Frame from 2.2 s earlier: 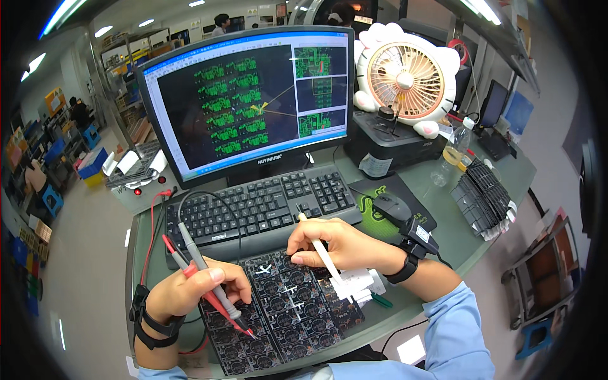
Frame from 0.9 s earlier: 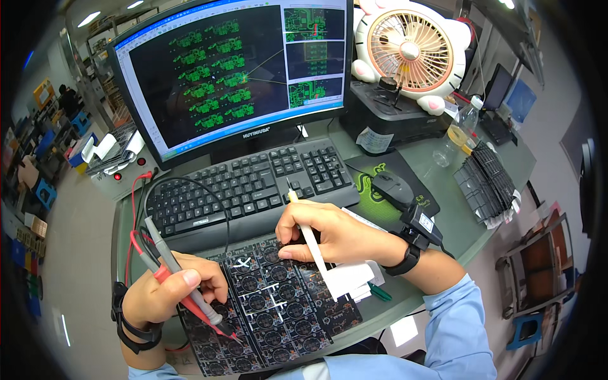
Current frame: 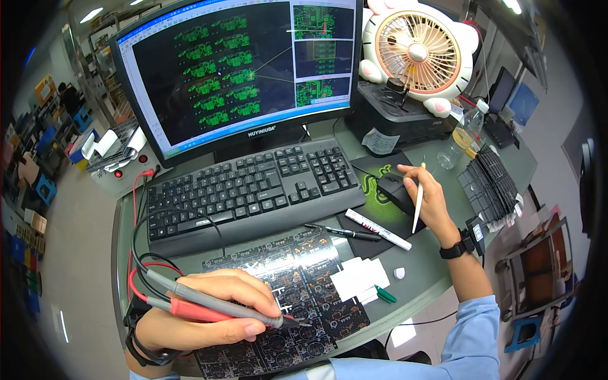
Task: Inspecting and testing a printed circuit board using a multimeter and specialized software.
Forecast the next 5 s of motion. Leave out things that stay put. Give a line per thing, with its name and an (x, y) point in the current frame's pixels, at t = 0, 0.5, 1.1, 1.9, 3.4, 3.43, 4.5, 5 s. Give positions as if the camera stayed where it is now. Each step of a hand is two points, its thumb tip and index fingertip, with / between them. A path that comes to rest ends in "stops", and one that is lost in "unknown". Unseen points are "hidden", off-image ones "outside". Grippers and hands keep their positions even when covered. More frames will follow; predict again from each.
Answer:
red test probe: (215, 317) (226, 310) (230, 309) (239, 301) (240, 343) (242, 344) (244, 337) (245, 337)
gray test probe: (220, 305) (228, 293) (231, 291) (243, 281) (375, 263) (375, 263) (375, 271) (375, 270)
white-handled craft knife: (419, 199) (405, 201) (405, 204) (403, 228) (387, 270) (387, 270) (382, 276) (382, 277)
left hand: (259, 324)/(271, 308) (267, 315)/(274, 301) (271, 315)/(276, 301) (277, 308)/(280, 297) (283, 338)/(257, 312) (283, 337)/(257, 312) (280, 329)/(257, 307) (281, 328)/(258, 307)
right hand: (406, 181)/(406, 175) (392, 198)/(395, 176) (392, 202)/(393, 184) (362, 212)/(350, 203) (342, 288)/(355, 276) (342, 289)/(355, 276) (340, 293)/(354, 275) (340, 294)/(354, 277)

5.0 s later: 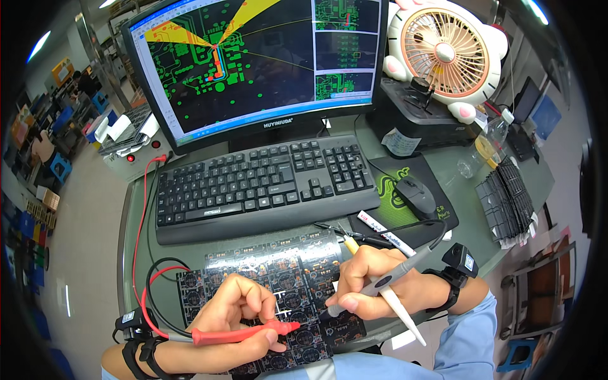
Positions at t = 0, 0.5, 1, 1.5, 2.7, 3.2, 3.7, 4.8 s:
red test probe: (239, 335) (242, 334) (244, 340) (244, 339) (233, 312) (239, 324) (239, 324) (243, 327)
white-handled craft knife: (386, 292) (384, 297) (379, 307) (379, 308) (382, 295) (382, 295) hidden (382, 299)
left hand: (276, 331)/(256, 307) (280, 331)/(262, 305) (279, 338)/(259, 310) (279, 335)/(258, 312) (259, 317)/(240, 302) (274, 323)/(245, 311) (278, 324)/(248, 311) (279, 327)/(252, 315)
right hand: (341, 304)/(358, 287) (334, 308)/(354, 292) (327, 311)/(358, 294) (328, 311)/(360, 295) (331, 299)/(356, 287) (332, 298)/(357, 286) unknown

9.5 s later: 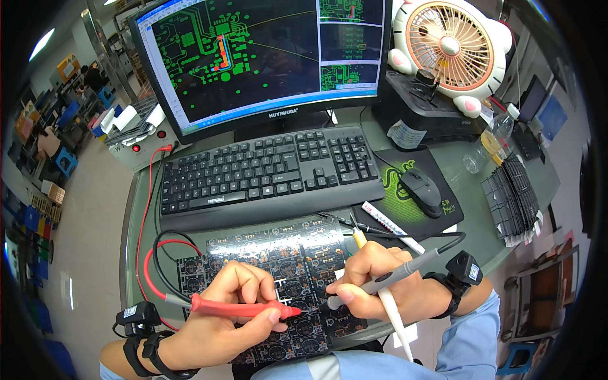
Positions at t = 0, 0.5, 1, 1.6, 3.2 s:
red test probe: (241, 311) (239, 309) (240, 313) (245, 321) (193, 345)
gray test probe: (386, 279) (384, 280) (384, 281) (383, 282) (206, 324)
white-handled craft knife: (386, 296) (384, 297) (384, 297) (382, 300) (394, 342)
left hand: (277, 312)/(250, 302) (276, 310)/(249, 299) (276, 312)/(250, 301) (282, 321)/(254, 307) (239, 371)/(272, 374)
right hand: (333, 296)/(357, 283) (334, 295)/(358, 281) (332, 298)/(359, 284) (329, 298)/(361, 285) (334, 337)/(346, 326)

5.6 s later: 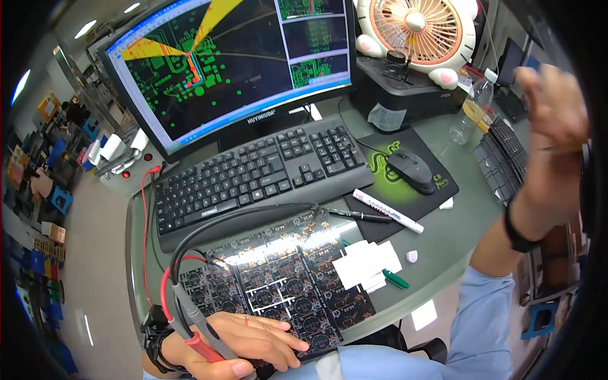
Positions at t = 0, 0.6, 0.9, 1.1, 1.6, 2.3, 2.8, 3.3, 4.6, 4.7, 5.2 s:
red test probe: (205, 351) (144, 283) (163, 276) (167, 277) (170, 277) (170, 273) (121, 274) (186, 278) (223, 295) (223, 299) (236, 317)
gray test probe: (204, 325) (131, 260) (158, 250) (164, 253) (170, 257) (170, 250) (113, 250) (186, 237) (353, 220) (355, 220) (389, 259)
white-handled craft knife: (565, 148) (256, 209) (252, 216) (253, 216) (308, 145) (256, 205) (267, 237) (269, 265) (376, 228) (379, 229) (391, 275)
left hand: (253, 363)/(290, 368) (147, 265)/(155, 271) (171, 260)/(179, 274) (179, 265)/(184, 276) (186, 268)/(190, 277) (183, 261)/(187, 279) (115, 251)/(127, 271) (210, 270)/(211, 293) (261, 305)/(244, 290) (262, 309)/(244, 293) (281, 325)/(260, 308)

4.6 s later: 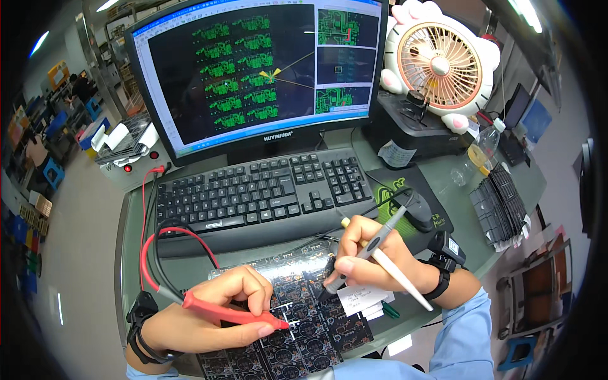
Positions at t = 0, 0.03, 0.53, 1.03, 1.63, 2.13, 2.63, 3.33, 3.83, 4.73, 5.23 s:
red test probe: (233, 315) (233, 320) (245, 338) (252, 329) (253, 327) (253, 329) (253, 329) (255, 336) stops
gray test probe: (365, 254) (367, 254) (394, 292) (395, 300) (393, 293) (393, 296) (392, 297) (393, 302) (392, 302) (233, 285) (227, 295)
white-handled craft knife: (386, 263) (389, 265) (395, 307) (393, 311) (391, 308) (392, 309) (390, 310) (388, 315) (388, 316) (411, 302) (394, 352)
left hand: (271, 328)/(256, 313) (271, 331)/(256, 316) (288, 347)/(272, 332) (292, 339)/(275, 323) (292, 333)/(275, 320) (294, 335)/(274, 322) (293, 336)/(274, 322) (295, 339)/(278, 326) (295, 340)/(277, 327) (295, 335)/(289, 305) (298, 338)/(285, 313)
right hand: (333, 267)/(349, 260) (336, 269)/(349, 262) (349, 316)/(359, 301) (344, 324)/(355, 311) (344, 318)/(356, 305) (343, 321)/(356, 306) (341, 322)/(355, 307) (340, 328)/(355, 312) (338, 327)/(357, 313) (347, 321)/(329, 289) (341, 349)/(346, 338)

